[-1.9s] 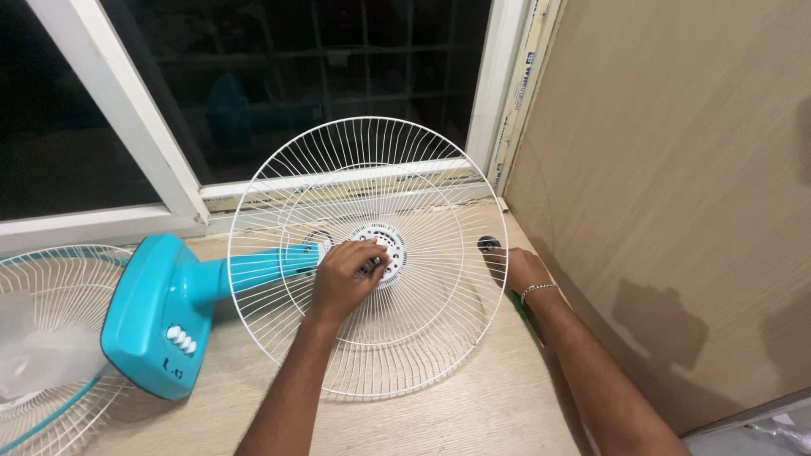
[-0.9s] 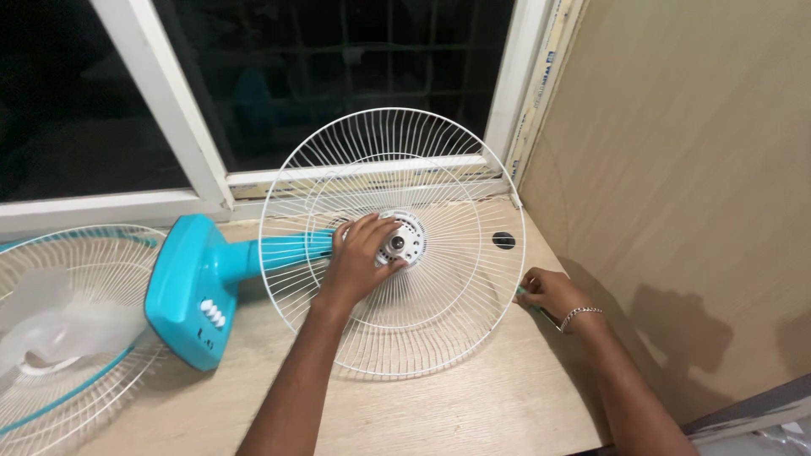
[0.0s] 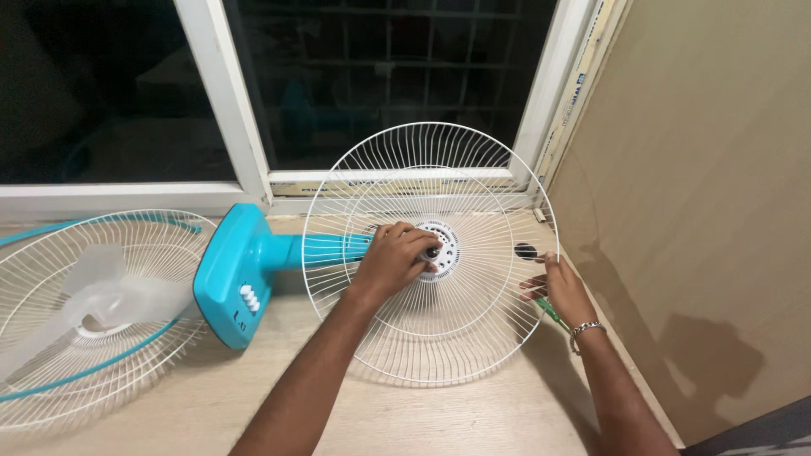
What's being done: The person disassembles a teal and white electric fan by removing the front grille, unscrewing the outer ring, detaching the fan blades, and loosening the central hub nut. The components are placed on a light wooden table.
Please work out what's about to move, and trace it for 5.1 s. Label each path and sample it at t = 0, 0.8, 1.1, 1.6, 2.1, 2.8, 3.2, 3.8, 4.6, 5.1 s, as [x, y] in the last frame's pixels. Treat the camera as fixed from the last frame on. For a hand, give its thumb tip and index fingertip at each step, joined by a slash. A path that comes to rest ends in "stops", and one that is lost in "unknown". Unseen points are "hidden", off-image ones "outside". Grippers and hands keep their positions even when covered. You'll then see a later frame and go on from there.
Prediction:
small metal pin: [541, 258] [432, 248] stops
left hand: [435, 272]/[437, 246] [435, 278]/[437, 240] [439, 274]/[439, 235] [433, 277]/[441, 237] [435, 272]/[438, 236] [415, 268]/[436, 244] [435, 272]/[443, 236] [448, 265]/[436, 234] [419, 265]/[438, 243] [418, 267]/[436, 242]
right hand: [552, 252]/[534, 261] [436, 254]/[438, 244] [435, 252]/[438, 243] [432, 256]/[434, 245] [432, 254]/[437, 245] [435, 261]/[434, 251] [436, 256]/[437, 249] [440, 255]/[439, 246] [435, 254]/[436, 243] [434, 253]/[438, 244]

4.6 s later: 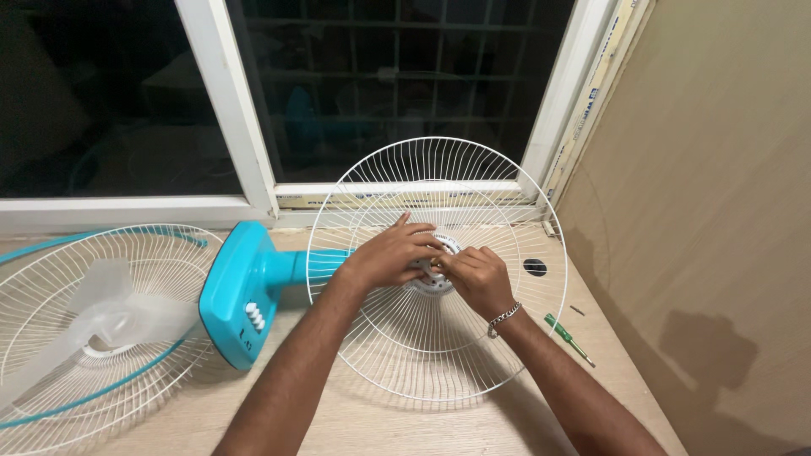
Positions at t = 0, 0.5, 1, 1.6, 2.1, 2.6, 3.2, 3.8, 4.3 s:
left hand: [423, 280]/[442, 258] [422, 282]/[440, 257] [424, 279]/[438, 251] [444, 282]/[433, 247] [432, 280]/[445, 255] [442, 279]/[434, 246] [440, 287]/[440, 250] stops

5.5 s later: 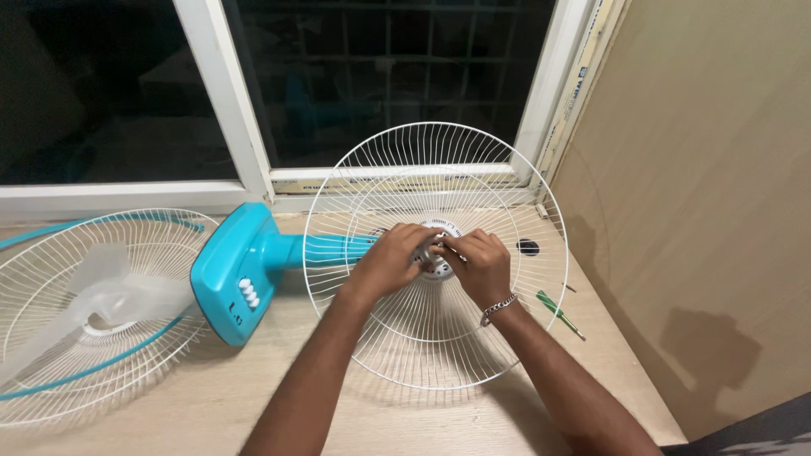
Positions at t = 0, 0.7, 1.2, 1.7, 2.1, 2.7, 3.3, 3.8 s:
left hand: [429, 269]/[439, 228] [431, 264]/[444, 228] [445, 276]/[445, 225] [439, 263]/[432, 232] [439, 270]/[440, 232] [442, 271]/[420, 239] [443, 268]/[430, 235] [438, 269]/[443, 226]

